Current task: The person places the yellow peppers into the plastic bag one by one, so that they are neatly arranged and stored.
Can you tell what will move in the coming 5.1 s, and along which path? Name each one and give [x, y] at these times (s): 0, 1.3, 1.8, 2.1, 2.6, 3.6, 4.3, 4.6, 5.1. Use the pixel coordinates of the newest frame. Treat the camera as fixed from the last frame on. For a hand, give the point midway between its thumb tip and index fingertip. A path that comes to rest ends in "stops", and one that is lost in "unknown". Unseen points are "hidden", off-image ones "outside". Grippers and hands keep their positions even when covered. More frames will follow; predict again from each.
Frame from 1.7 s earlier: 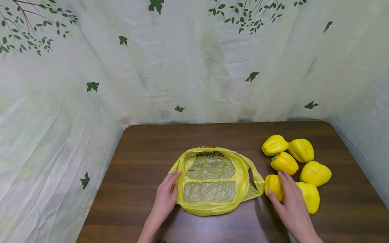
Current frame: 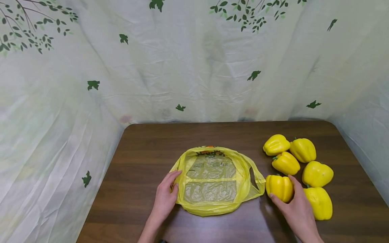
yellow bell pepper: [279, 188] [266, 177] [257, 175] [250, 174] [242, 175] [230, 172] [222, 169] [220, 167] [213, 165]
right hand: [274, 184] [261, 176] [251, 174] [245, 174] [237, 175] [225, 170] [217, 166] [214, 165] [207, 163]

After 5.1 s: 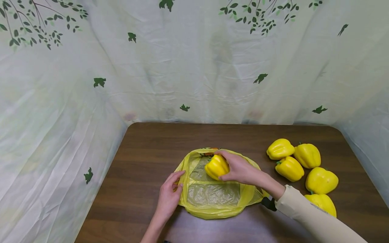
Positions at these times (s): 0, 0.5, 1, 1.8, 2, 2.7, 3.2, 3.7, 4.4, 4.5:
yellow bell pepper: [217, 167] [212, 166] [208, 166] [204, 162] [204, 162] [202, 164] stops
right hand: [211, 165] [206, 165] [203, 164] [198, 161] [198, 159] [198, 160] [197, 160] [201, 160] [208, 167] [208, 167]

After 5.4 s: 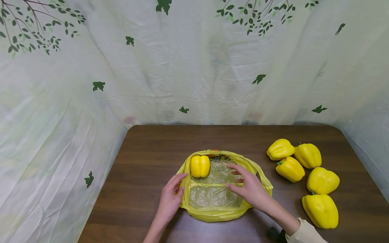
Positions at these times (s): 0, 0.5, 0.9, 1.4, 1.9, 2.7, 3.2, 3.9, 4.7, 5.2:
right hand: [220, 175] [229, 178] [232, 180] [239, 185] [246, 186] [258, 188] [266, 191] [284, 195] [308, 199] [316, 199]

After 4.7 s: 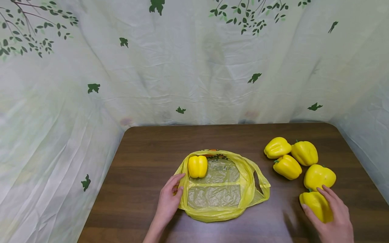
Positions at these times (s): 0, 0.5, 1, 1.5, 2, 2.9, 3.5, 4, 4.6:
large yellow bell pepper: [317, 207] [317, 207] [318, 206] [316, 206] [313, 204] [301, 198] [293, 187] [289, 182] [282, 177]
right hand: [305, 197] [313, 197] [315, 197] [314, 197] [310, 195] [298, 190] [289, 183] [285, 178] [277, 174]

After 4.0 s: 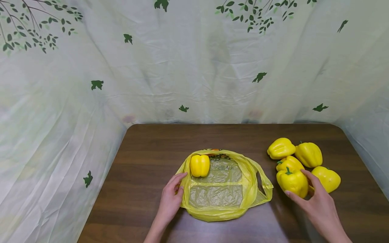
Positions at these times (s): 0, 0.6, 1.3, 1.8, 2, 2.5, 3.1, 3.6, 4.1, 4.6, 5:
large yellow bell pepper: [292, 184] [286, 179] [271, 173] [259, 174] [255, 176] [248, 178] [243, 180] [239, 177] [234, 174] [230, 172] [227, 171]
right hand: [288, 180] [280, 175] [266, 171] [254, 171] [250, 171] [243, 174] [237, 174] [233, 171] [228, 169] [222, 166] [220, 165]

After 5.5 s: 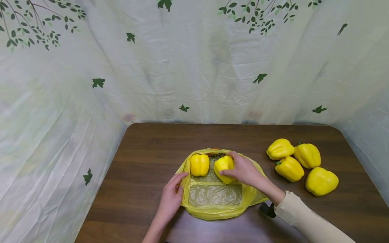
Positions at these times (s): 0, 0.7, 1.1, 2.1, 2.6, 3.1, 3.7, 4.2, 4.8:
large yellow bell pepper: [226, 169] [223, 167] [221, 166] [220, 162] stops
right hand: [218, 163] [217, 161] [216, 158] [216, 157] [218, 157] [217, 158] [221, 159] [224, 161] [234, 165]

